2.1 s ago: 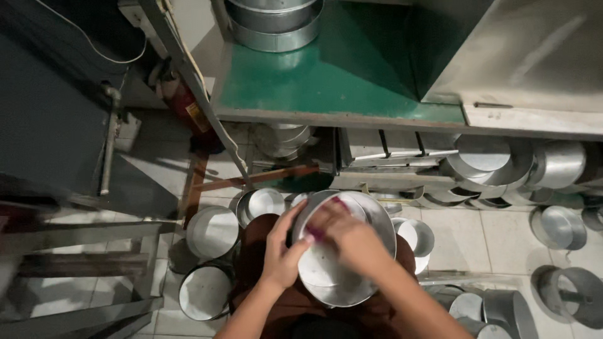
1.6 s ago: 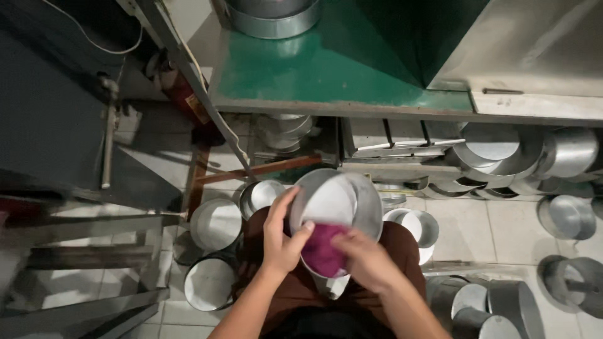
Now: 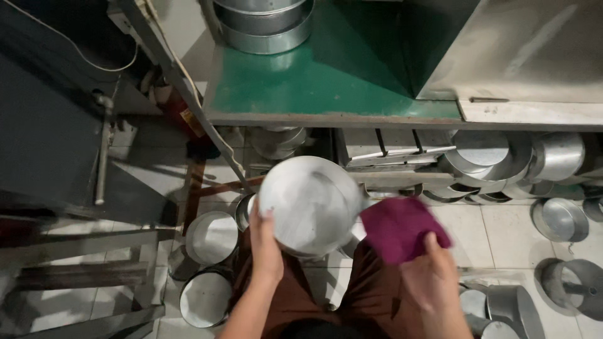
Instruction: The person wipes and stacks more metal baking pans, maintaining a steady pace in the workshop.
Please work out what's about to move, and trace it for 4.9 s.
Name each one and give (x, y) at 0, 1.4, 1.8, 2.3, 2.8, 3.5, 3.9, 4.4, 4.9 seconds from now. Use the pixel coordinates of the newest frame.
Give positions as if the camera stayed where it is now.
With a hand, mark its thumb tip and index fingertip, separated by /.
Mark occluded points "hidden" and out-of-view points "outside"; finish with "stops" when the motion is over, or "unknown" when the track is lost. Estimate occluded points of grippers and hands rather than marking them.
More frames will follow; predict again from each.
round aluminum baking pan: (309, 206) (345, 235) (334, 243) (340, 237) (328, 243) (320, 247) (322, 252) (320, 252) (314, 250)
magenta cloth: (401, 229) (379, 214) (361, 217) (335, 249) (358, 232) (359, 233) (362, 234) (325, 245) (337, 234)
left hand: (271, 214)/(261, 196) (310, 235)/(312, 212) (318, 224)/(305, 245) (312, 218)/(307, 241) (309, 218)/(289, 245) (289, 219)/(275, 246) (289, 226)/(274, 251) (281, 226)/(273, 254) (283, 226)/(274, 255)
right hand: (420, 233)/(407, 211) (375, 216)/(367, 208) (360, 229)/(356, 207) (335, 275)/(326, 248) (351, 253)/(347, 231) (359, 257)/(349, 236) (359, 257)/(352, 234) (345, 259)/(348, 231) (326, 275)/(326, 238)

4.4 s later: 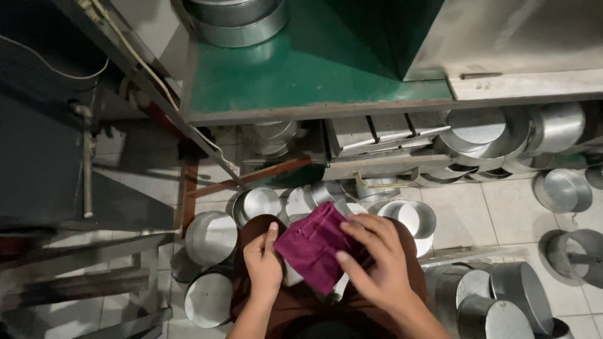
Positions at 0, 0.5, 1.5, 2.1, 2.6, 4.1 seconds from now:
round aluminum baking pan: (316, 250) (308, 249) (322, 245) (322, 235) (307, 237) (320, 244)
magenta cloth: (316, 247) (329, 233) (360, 198) (343, 210) (327, 233) (363, 223)
left hand: (274, 227)/(267, 256) (275, 227)/(268, 257) (264, 221)/(254, 249) (305, 221)/(301, 225) (289, 218)/(284, 229) (292, 228)/(285, 244)
right hand: (337, 260)/(338, 230) (320, 276)/(317, 239) (373, 211)/(364, 211) (345, 231)/(334, 207) (331, 262)/(320, 236) (366, 236)/(372, 208)

